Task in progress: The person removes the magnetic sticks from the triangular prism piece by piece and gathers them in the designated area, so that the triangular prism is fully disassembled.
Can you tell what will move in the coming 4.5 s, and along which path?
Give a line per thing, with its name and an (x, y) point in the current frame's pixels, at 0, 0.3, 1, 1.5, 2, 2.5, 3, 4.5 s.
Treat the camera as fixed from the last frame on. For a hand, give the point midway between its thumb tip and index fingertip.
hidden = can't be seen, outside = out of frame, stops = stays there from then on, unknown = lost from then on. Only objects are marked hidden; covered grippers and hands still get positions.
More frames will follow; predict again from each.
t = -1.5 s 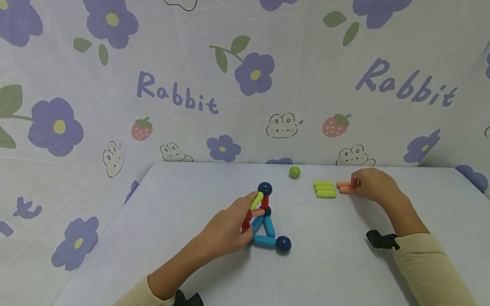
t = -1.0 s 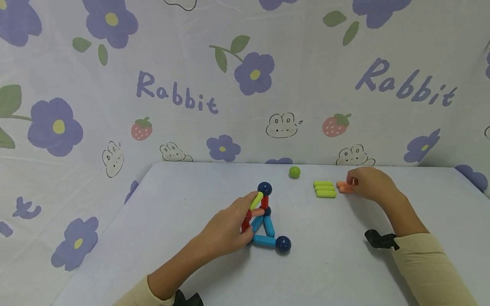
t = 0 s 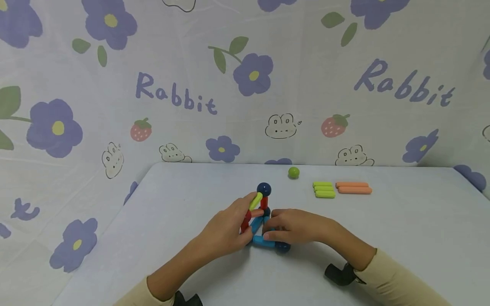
short blue magnetic stick: (267, 223) (275, 222) (281, 221) (280, 225) (304, 218) (320, 210) (324, 204) (325, 199)
right hand: (267, 229) (274, 226) (284, 218) (285, 220) (307, 214) (322, 206) (325, 200) (323, 195)

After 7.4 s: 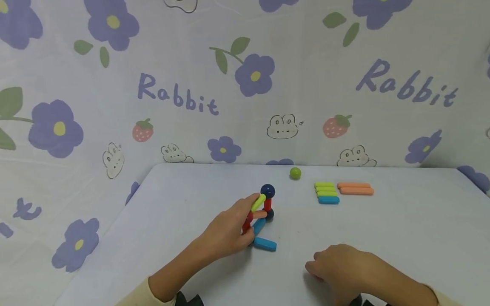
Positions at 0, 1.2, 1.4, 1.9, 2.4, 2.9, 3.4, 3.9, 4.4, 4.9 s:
navy magnetic ball: hidden (333, 251) (332, 247) (320, 210) (311, 176) (310, 169) stops
right hand: (322, 282) (323, 249) (321, 244) (314, 209) (306, 177) (305, 170) (305, 171) (305, 171) (311, 169) (273, 186)

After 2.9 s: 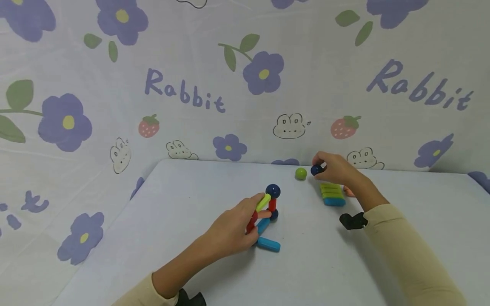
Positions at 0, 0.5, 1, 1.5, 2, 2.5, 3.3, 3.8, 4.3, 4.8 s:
navy magnetic ball: (273, 191) (273, 191) (273, 191) (273, 191) (273, 191) (274, 194) (282, 179) (284, 177) (289, 171) (296, 167)
right hand: (311, 171) (310, 171) (310, 172) (317, 169) (279, 186) (269, 196) (275, 182) (278, 177) (285, 171) (293, 166)

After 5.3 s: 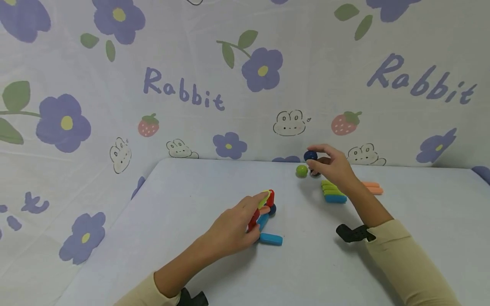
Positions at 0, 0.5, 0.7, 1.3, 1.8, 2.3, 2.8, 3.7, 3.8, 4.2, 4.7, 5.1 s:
navy magnetic ball: (310, 156) (326, 157) (330, 163) (327, 171) (324, 168) stops
short lime magnetic stick: (265, 199) (265, 199) (265, 199) (264, 200) (265, 199) (263, 199) (267, 201) (281, 196) (290, 188) (325, 175) (327, 178) (328, 178)
right hand: (305, 156) (321, 157) (324, 161) (323, 165) (325, 165) (289, 175) (268, 199) (282, 193) (292, 186) (322, 172) (327, 174) (325, 175)

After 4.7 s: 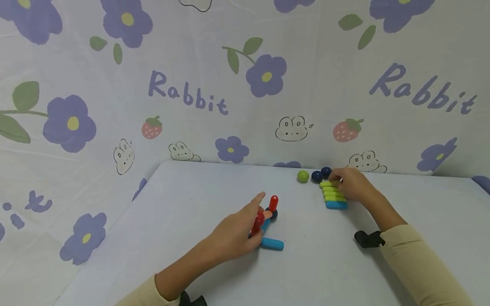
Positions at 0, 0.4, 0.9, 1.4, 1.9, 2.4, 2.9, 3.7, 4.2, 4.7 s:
short red magnetic stick: (273, 203) (273, 203) (273, 203) (273, 203) (274, 204) (286, 207) (288, 212) (316, 223) (332, 217) (337, 213)
right hand: (328, 180) (326, 180) (324, 182) (313, 182) (275, 201) (281, 206) (286, 212) (314, 218) (331, 214) (336, 209)

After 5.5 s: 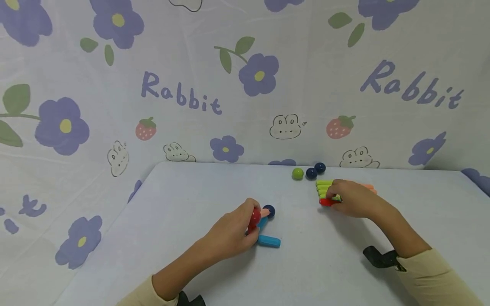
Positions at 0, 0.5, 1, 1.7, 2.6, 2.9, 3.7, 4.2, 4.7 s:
short blue magnetic stick: (331, 206) (331, 206) (331, 206) (331, 206) (338, 221) stops
red magnetic ball: (254, 216) (255, 216) (254, 216) (254, 216) (254, 216) (252, 215) (264, 192) (299, 184) (323, 172)
long orange magnetic stick: (264, 212) (264, 212) (264, 212) (264, 212) (264, 212) (264, 212) (268, 218) (274, 233) (274, 233)
left hand: (262, 215) (262, 215) (262, 215) (262, 215) (263, 215) (262, 214) (263, 225) (260, 230) (260, 230)
right hand: (326, 203) (325, 200) (324, 200) (326, 201) (325, 214) (283, 206) (264, 194) (295, 183) (317, 169)

